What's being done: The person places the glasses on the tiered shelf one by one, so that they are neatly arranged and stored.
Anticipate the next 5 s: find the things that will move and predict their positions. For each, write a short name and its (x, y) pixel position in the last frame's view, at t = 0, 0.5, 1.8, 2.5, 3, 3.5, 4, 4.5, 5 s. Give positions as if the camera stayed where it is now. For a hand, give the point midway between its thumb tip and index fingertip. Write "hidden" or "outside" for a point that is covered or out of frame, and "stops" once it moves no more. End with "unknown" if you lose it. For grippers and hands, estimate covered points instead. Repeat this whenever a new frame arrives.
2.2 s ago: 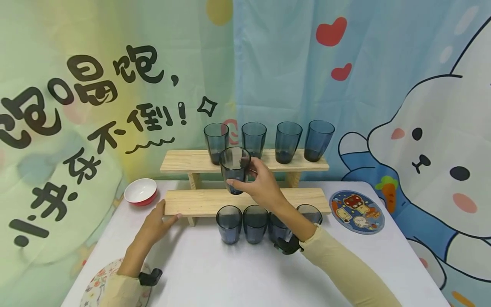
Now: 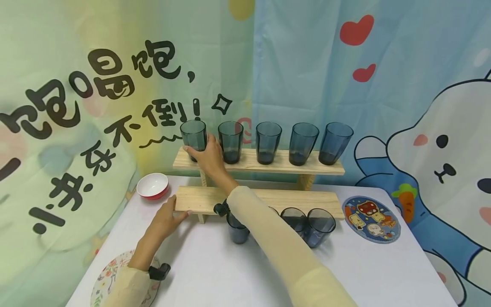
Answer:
blue-gray drinking glass: (318, 228) (318, 228) (318, 228) (320, 228) (319, 228) (328, 222) (339, 198) (335, 194) (333, 192)
right hand: (205, 139) (204, 158) (334, 225) (323, 225) (321, 226) (330, 219) (342, 196) (339, 192) (337, 189)

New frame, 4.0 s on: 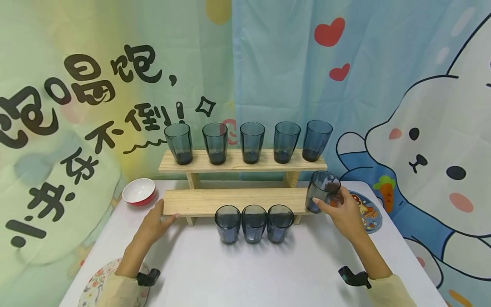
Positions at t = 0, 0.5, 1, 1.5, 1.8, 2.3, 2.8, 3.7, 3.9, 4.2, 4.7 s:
blue-gray drinking glass: (279, 223) (279, 223) (279, 223) (279, 223) (279, 223) (279, 223) (279, 223) (279, 224) (281, 226) (284, 220) (288, 197)
right hand: (325, 191) (323, 187) (321, 185) (320, 184) (332, 180) (307, 213) (286, 221) (283, 223) (284, 223) (288, 218) (291, 196)

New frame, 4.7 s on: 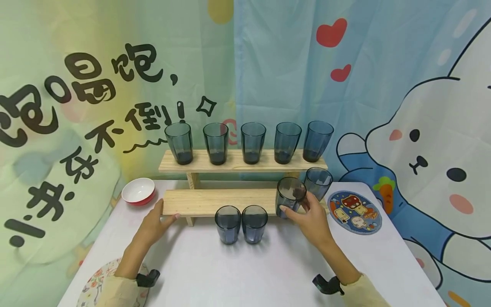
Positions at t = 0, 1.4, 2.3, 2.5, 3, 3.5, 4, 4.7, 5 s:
blue-gray drinking glass: (289, 198) (281, 186) stops
right hand: (292, 197) (285, 182) (286, 185) (290, 187) (283, 211) (265, 220) stops

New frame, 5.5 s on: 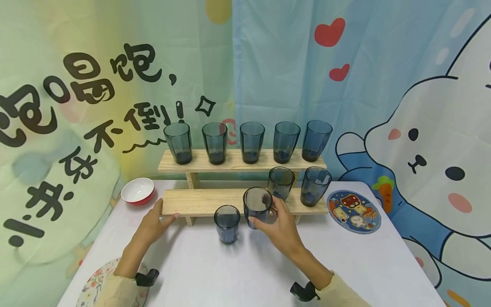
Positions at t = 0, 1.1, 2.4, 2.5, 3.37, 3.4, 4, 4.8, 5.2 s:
blue-gray drinking glass: (257, 208) (242, 186) stops
right hand: (262, 203) (249, 182) (251, 185) (253, 188) (240, 219) (239, 219) (234, 219) stops

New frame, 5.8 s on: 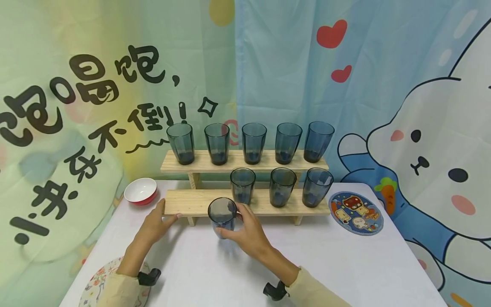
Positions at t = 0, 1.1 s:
blue-gray drinking glass: (223, 217) (201, 190)
right hand: (230, 212) (209, 184)

